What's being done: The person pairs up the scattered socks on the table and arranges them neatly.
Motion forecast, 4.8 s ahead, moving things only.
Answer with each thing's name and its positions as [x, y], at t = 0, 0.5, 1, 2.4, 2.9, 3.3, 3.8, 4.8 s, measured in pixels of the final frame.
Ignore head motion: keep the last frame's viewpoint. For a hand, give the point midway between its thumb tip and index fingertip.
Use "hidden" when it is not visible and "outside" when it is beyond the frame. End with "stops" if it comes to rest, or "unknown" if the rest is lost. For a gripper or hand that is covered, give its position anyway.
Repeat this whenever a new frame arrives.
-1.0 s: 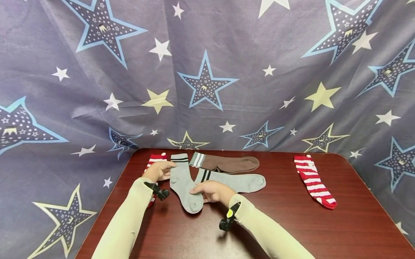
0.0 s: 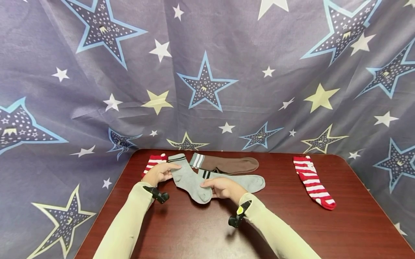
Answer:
gray sock with black stripes: [187, 179] [191, 175] [197, 173] [209, 167] [216, 168] [221, 170] [227, 172] [231, 180]
left hand: [176, 167] [176, 163] [177, 157] [183, 157] [187, 159] [189, 159] [192, 162] [195, 169]
right hand: [196, 185] [202, 180] [207, 179] [228, 169] [237, 168] [242, 167] [247, 167] [251, 171]

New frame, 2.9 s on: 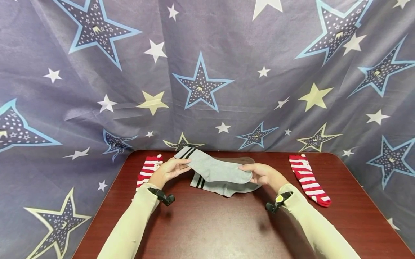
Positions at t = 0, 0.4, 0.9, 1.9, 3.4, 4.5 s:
gray sock with black stripes: [213, 168] [218, 170] [223, 172] [228, 180] stops
left hand: [184, 159] [186, 159] [189, 163] [192, 169] [190, 173] [189, 175]
right hand: [233, 168] [239, 167] [244, 167] [247, 170] [246, 174] [248, 174]

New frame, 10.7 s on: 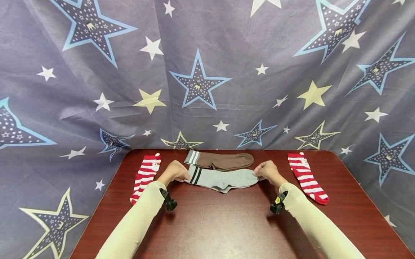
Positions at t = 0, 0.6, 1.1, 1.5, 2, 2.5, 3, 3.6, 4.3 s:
left hand: [185, 177] [185, 177] [185, 177] [185, 176] [185, 163] [213, 150] [251, 160] [275, 174] [279, 176]
right hand: [249, 173] [248, 173] [249, 173] [250, 172] [253, 168] [267, 155] [291, 152] [304, 163] [300, 169]

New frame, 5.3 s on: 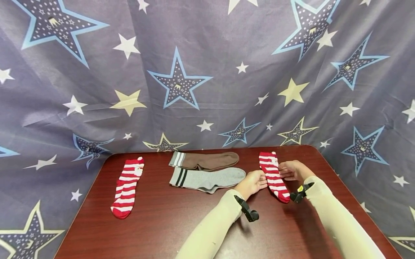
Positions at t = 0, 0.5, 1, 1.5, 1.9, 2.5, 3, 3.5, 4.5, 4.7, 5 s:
red and white striped Santa sock: [273, 178] [271, 178] [271, 177] [267, 176] [265, 173] [256, 165] [248, 163] [242, 164] [228, 163] [226, 163] [224, 163]
left hand: [261, 174] [260, 174] [259, 172] [257, 168] [255, 162] [245, 151] [235, 146] [228, 145] [206, 148] [202, 149] [197, 152]
right hand: [273, 168] [270, 167] [266, 167] [261, 165] [258, 162] [250, 159] [243, 164] [238, 166] [236, 171] [238, 171] [239, 169]

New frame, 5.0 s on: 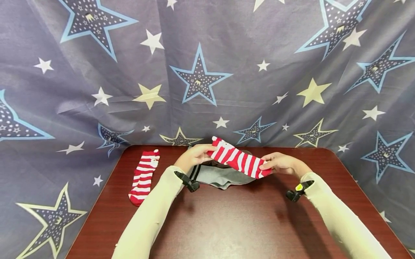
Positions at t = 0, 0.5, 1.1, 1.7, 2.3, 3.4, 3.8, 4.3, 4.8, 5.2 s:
red and white striped Santa sock: [240, 160] [234, 157] [230, 157] [227, 162] [223, 172] [223, 186] [223, 189] [223, 192] stops
left hand: [212, 148] [206, 148] [199, 152] [194, 157] [191, 164] [189, 179] [189, 181] [189, 184] [190, 188] [190, 188]
right hand: [253, 167] [254, 157] [254, 155] [250, 158] [245, 163] [246, 176] [246, 178] [245, 181] [244, 184] [244, 185]

